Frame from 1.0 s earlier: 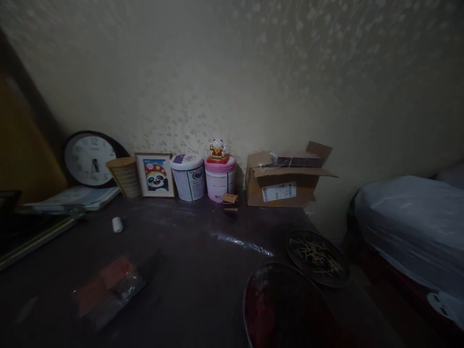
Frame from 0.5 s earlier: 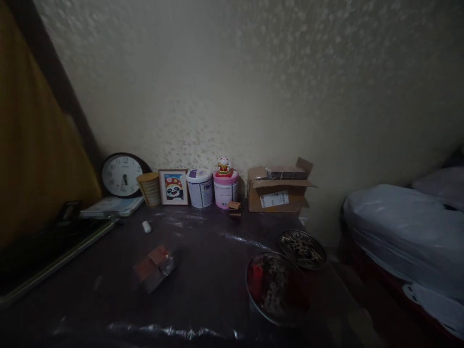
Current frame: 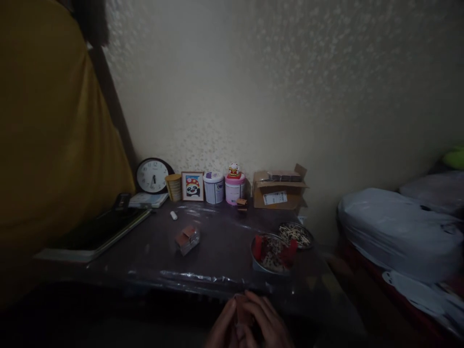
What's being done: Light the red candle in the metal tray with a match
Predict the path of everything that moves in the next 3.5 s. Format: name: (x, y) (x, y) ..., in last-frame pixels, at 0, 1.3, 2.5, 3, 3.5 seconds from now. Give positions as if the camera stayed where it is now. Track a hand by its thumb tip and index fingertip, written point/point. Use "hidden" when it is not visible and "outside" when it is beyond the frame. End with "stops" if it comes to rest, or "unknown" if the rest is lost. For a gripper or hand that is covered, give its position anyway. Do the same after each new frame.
small brown matchbox: (243, 311) (247, 336) (246, 347) (248, 346) (243, 332)
left hand: (240, 308)/(246, 300) (244, 316)/(252, 318) (247, 328)/(255, 332) (249, 329)/(257, 318) (242, 315)/(251, 310)
right hand: (250, 324)/(240, 306) (259, 323)/(254, 327) (260, 337)/(257, 338) (261, 334)/(258, 335) (258, 324)/(253, 331)

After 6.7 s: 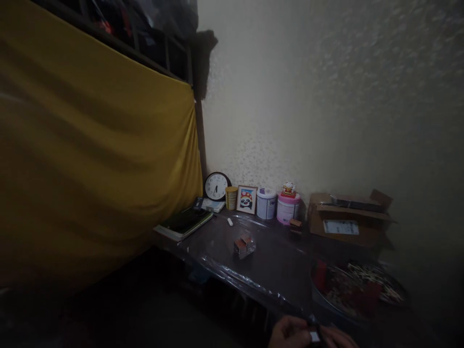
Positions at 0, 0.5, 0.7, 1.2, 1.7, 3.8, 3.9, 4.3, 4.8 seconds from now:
small brown matchbox: hidden (313, 334) (308, 324) (305, 320) (305, 322) (307, 330) (309, 332) (317, 341) (319, 342)
wooden match: hidden hidden hidden (318, 326) (321, 323) (352, 312) (354, 313) (349, 308) (337, 287)

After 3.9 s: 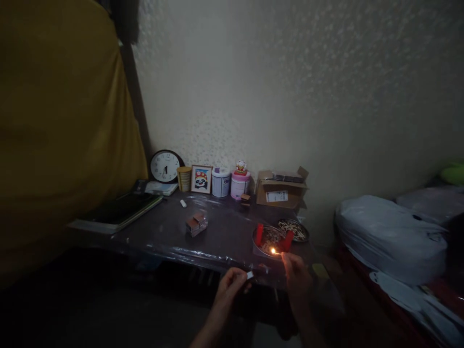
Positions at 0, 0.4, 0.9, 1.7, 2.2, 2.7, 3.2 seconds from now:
wooden match: (278, 252) (275, 250) (269, 238) (265, 226) stops
right hand: (284, 256)/(282, 258) (282, 251)/(279, 254) (276, 241)/(277, 242) (271, 228)/(272, 230) stops

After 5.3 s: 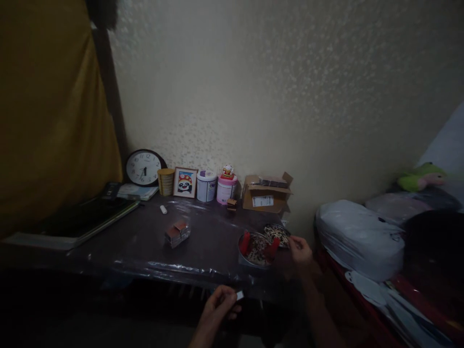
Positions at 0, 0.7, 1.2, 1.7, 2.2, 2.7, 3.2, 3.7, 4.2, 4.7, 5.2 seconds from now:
small brown matchbox: (239, 296) (233, 295) (231, 297) (234, 297) (235, 307) (235, 315) (237, 315) (231, 310) (232, 310) (223, 300) (227, 294)
left hand: (234, 293)/(233, 297) (233, 299)/(230, 293) (223, 289)/(231, 285) (229, 292)/(233, 283) (230, 295)/(238, 294) (233, 298)/(242, 308) (237, 301)/(241, 296) (230, 296)/(235, 290) (232, 295)/(237, 294) (221, 287)/(225, 284) (224, 287)/(226, 281)
right hand: (287, 234)/(290, 237) (236, 303)/(234, 291) (236, 309)/(234, 297) (240, 308)/(231, 288) (246, 292)/(239, 296) (245, 303)/(240, 310) (247, 306)/(243, 310) (248, 300)/(243, 306) (243, 294)/(243, 300) (233, 303)/(231, 291) (230, 304)/(230, 289)

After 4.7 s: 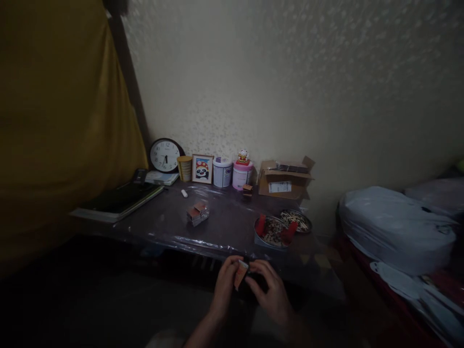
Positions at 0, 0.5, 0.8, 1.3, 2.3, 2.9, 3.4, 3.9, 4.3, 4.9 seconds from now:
small brown matchbox: (241, 274) (245, 269) (249, 265) (252, 265) (252, 264) (249, 260) (246, 259) (251, 267) (252, 269) (254, 270)
wooden match: hidden hidden hidden hidden (259, 262) (264, 254) (272, 246) (281, 237) (278, 235) (275, 234)
left hand: (239, 263)/(242, 260) (242, 263)/(243, 258) (249, 269)/(249, 259) (247, 266)/(248, 257) (247, 264)/(248, 256) (245, 260)/(245, 258) (242, 260)/(243, 258) (247, 265)/(248, 266) (249, 267)/(248, 268) (251, 268)/(251, 270)
right hand: (251, 277)/(248, 267) (247, 278)/(247, 265) (257, 270)/(257, 259) (266, 260)/(262, 259) (266, 263)/(261, 262) (272, 263)/(265, 260) (281, 251)/(277, 250) (290, 240)/(286, 240) (283, 238)/(282, 236) (281, 236)/(279, 235)

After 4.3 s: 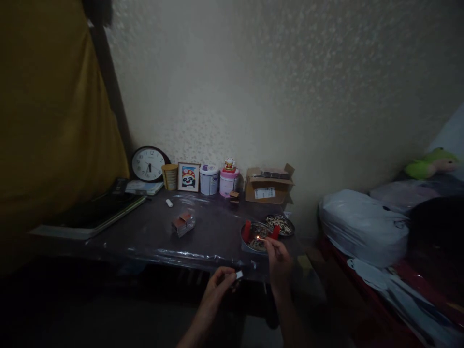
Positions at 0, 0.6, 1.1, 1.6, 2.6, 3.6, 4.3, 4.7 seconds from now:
wooden match: (262, 239) (259, 238) (258, 227) (254, 222) (253, 221) (285, 220) (300, 240) (303, 239)
right hand: (267, 241)/(266, 240) (265, 240)/(263, 239) (262, 230)/(263, 229) (258, 226)/(259, 226) (256, 225)/(257, 224) (290, 222)/(287, 226) (304, 242)/(306, 243) (309, 240)/(312, 240)

